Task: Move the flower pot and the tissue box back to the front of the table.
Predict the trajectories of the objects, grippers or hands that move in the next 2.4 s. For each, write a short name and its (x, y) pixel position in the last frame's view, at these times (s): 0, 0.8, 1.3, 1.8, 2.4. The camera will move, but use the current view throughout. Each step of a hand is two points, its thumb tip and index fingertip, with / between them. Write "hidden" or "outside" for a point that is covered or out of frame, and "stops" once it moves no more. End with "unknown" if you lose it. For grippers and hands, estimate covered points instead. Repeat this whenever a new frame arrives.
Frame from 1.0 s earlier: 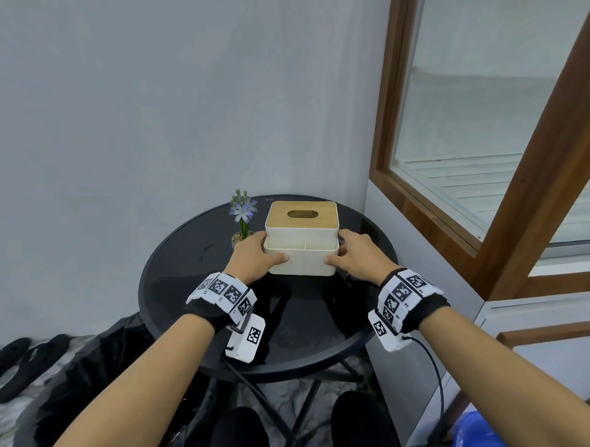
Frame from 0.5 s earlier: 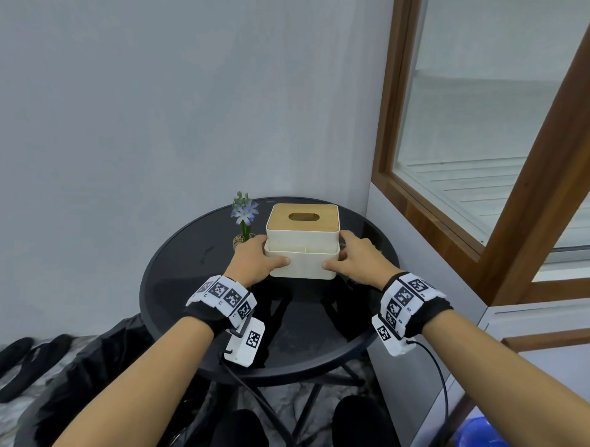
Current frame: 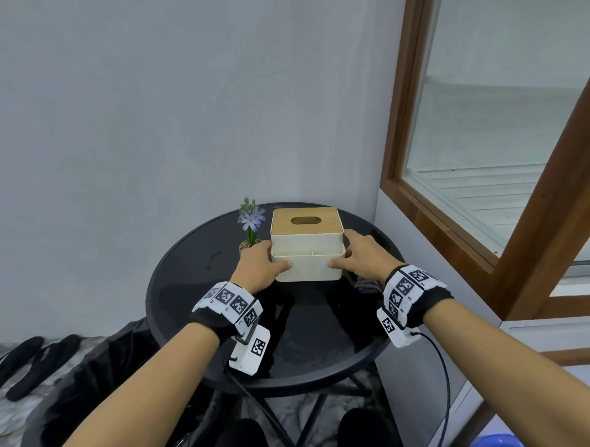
right hand: (329, 263)/(337, 239) (327, 250)/(333, 230) (327, 249)/(332, 230) (326, 248)/(332, 230) (331, 254)/(336, 234)

